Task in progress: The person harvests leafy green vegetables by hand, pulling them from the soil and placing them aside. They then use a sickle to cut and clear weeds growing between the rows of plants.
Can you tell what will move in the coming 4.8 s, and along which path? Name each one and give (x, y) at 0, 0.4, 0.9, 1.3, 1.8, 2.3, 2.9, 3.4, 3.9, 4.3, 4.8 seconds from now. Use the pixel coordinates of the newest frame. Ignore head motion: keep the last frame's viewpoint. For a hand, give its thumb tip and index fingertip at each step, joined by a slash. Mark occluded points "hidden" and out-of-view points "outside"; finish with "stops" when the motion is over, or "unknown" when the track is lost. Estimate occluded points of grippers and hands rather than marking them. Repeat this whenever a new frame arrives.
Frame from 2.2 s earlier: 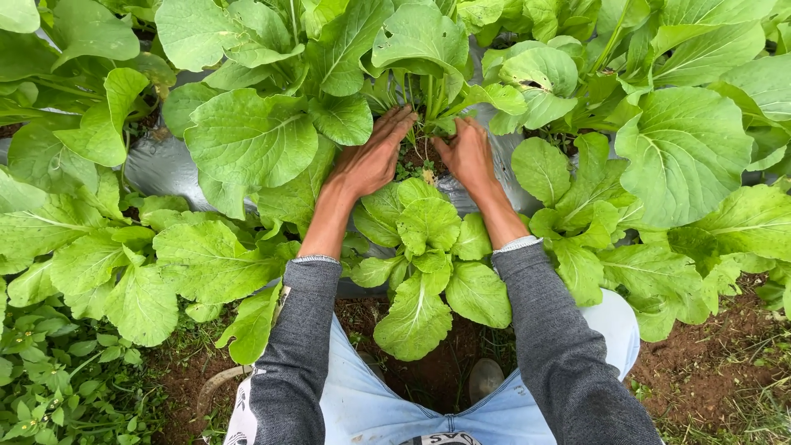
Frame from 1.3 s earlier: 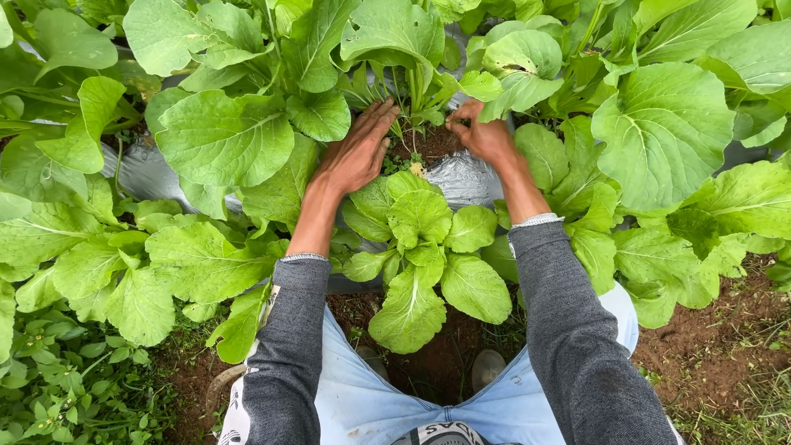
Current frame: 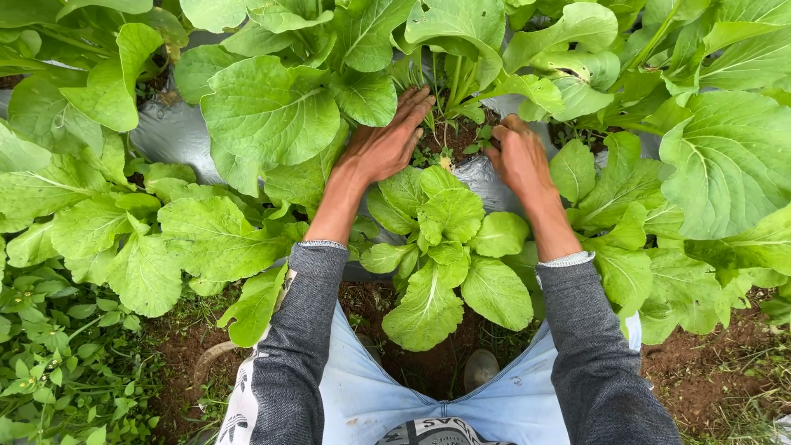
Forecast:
bunch of small green weeds: (472, 114) (466, 124) (469, 134) (443, 153) (426, 146) (426, 138) (437, 133) (427, 139) (439, 154) (415, 153) (487, 140)
left hand: (416, 134)/(432, 102) (420, 156)/(437, 100) (410, 193)/(435, 102) (406, 193)/(430, 102) (403, 194)/(423, 89) (387, 176)/(410, 95) (381, 166)/(403, 93) (377, 163)/(402, 97) (378, 160)/(405, 101) (377, 158)/(407, 105) (378, 155)/(410, 108)
right hand: (488, 150)/(490, 141) (457, 134)/(469, 131) (461, 150)/(462, 144) (442, 160)/(439, 158) (423, 166)/(426, 150) (425, 155)/(428, 146) (437, 145)/(431, 135) (434, 148)/(427, 141) (436, 164)/(429, 139) (426, 154)/(418, 147) (480, 148)/(477, 135)

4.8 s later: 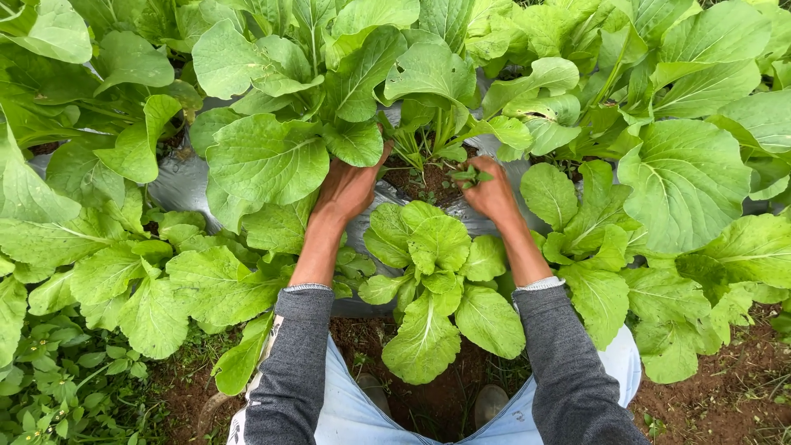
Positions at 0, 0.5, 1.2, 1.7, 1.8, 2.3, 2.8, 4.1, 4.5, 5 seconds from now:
bunch of small green weeds: (468, 176) (462, 172) (455, 168) (432, 179) (425, 182) (447, 191) (477, 161) (367, 360) (315, 361) (315, 361)
left hand: (368, 194)/(395, 151) (365, 191)/(391, 153) (362, 187)/(389, 151) (364, 184)/(390, 150) (365, 183)/(391, 149) (372, 178)/(400, 148) (372, 183)/(401, 152) (325, 235)/(345, 211) (311, 229)/(358, 196) (339, 215)/(367, 186)
right hand: (463, 184)/(460, 172) (462, 182)/(464, 174) (441, 170)/(442, 160) (422, 193)/(428, 184) (422, 191)/(427, 184) (440, 201)/(442, 185) (476, 178)/(474, 164) (373, 369)/(354, 345) (362, 354)/(340, 346) (398, 183)/(374, 177)

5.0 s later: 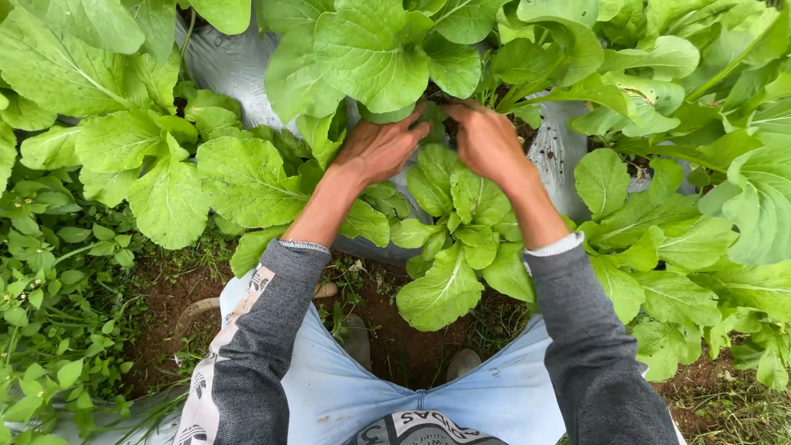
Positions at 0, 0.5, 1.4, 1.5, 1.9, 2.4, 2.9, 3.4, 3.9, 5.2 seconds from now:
left hand: (395, 147)/(431, 124) (430, 141)/(456, 122) (456, 138)/(464, 108) (467, 143)/(478, 112) (477, 125)/(481, 105) (480, 110)/(474, 105) (479, 118)/(478, 111) (453, 129)/(454, 123) (464, 124)/(461, 129) (443, 113)/(443, 113)
right hand: (466, 129)/(441, 116) (518, 136)/(505, 93) (527, 145)/(513, 108) (529, 143)/(514, 108) (531, 148)/(516, 105) (530, 148)/(522, 95) (535, 155)/(523, 103) (535, 155)/(525, 113) (539, 155)/(527, 110) (531, 157)/(520, 121)

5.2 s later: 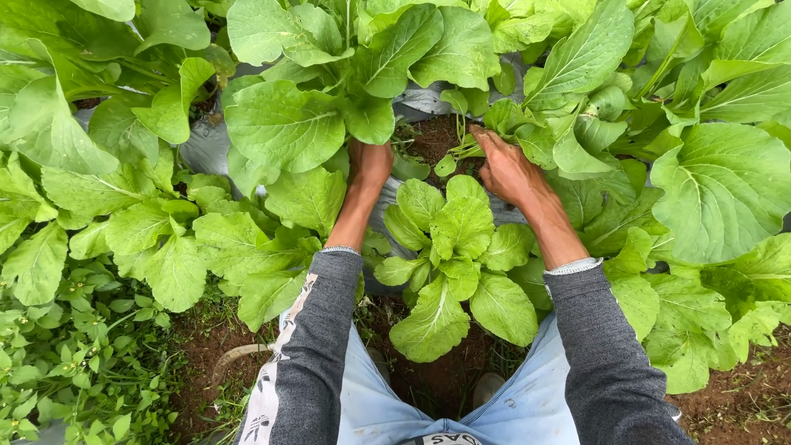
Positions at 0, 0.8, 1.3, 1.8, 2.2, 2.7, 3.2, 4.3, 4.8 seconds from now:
small clump of leafy weeds: (408, 166) (411, 154) (422, 145) (417, 144) (383, 188) (374, 290) (361, 318) (361, 318) hidden
left hand: (410, 146)/(410, 145) (411, 145)/(411, 138) (426, 151)/(425, 139) (409, 162)/(406, 146) (379, 212)/(385, 189) (350, 314)/(369, 299) (356, 289)/(368, 299) (314, 166)/(315, 158) (288, 145)/(292, 130)
right hand: (491, 174)/(475, 142) (491, 176)/(473, 145) (491, 176)/(472, 140) (488, 177)/(468, 144) (490, 176)/(466, 154) (481, 200)/(468, 176) (494, 198)/(481, 175) (371, 183)/(357, 180) (326, 116)/(349, 118)

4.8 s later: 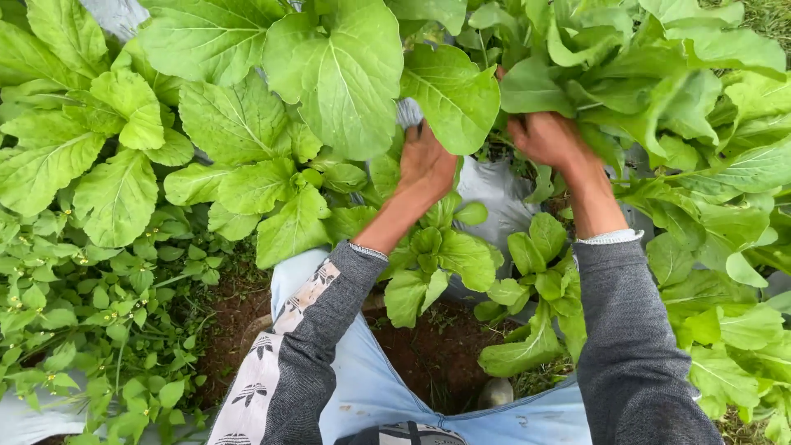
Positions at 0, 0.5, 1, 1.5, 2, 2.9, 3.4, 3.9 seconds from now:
weed sprigs with a yellow leaf: hidden (461, 110) (461, 110) (461, 110) (461, 110) (460, 99) (458, 88) hidden
left hand: (437, 140)/(442, 123) (498, 174)/(486, 142) (474, 153)/(483, 157) (506, 166)/(518, 170) (520, 185)/(534, 166) (462, 141)/(459, 115) (458, 102)/(463, 102) (457, 118)/(473, 117)
right hand: (502, 126)/(515, 132) (530, 121)/(537, 112) (531, 127)/(556, 138) (530, 125)/(548, 138) (533, 122)/(550, 133) (541, 115)/(535, 110) (542, 100)/(538, 106) (539, 110)/(534, 105)

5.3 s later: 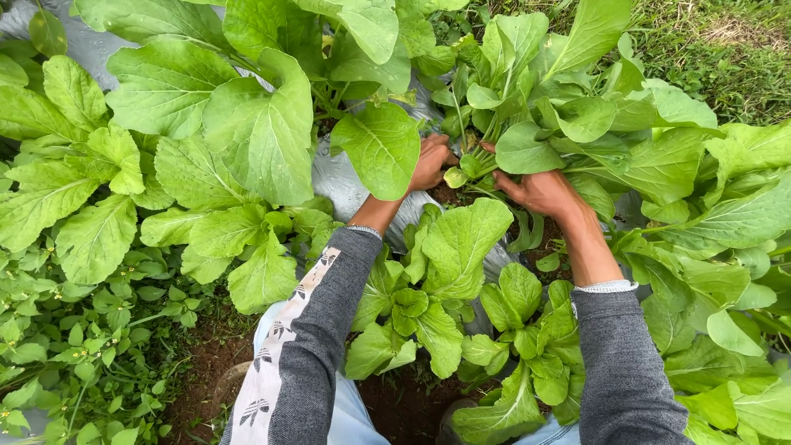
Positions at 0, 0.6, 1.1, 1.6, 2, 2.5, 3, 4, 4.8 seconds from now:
left hand: (450, 170)/(449, 164) (450, 182)/(447, 175) (462, 196)/(457, 191) (436, 179)/(428, 177) (462, 176)/(453, 177) (438, 175)/(424, 182) (428, 145)/(414, 139) (440, 177)/(433, 180) (424, 155)/(426, 142)
right hand: (499, 178)/(490, 145) (489, 178)/(486, 141) (494, 169)/(490, 136) (498, 170)/(495, 140) (496, 173)/(491, 141) (493, 170)/(493, 151) (489, 166)/(485, 133) (483, 171)/(488, 145) (523, 175)/(532, 119)

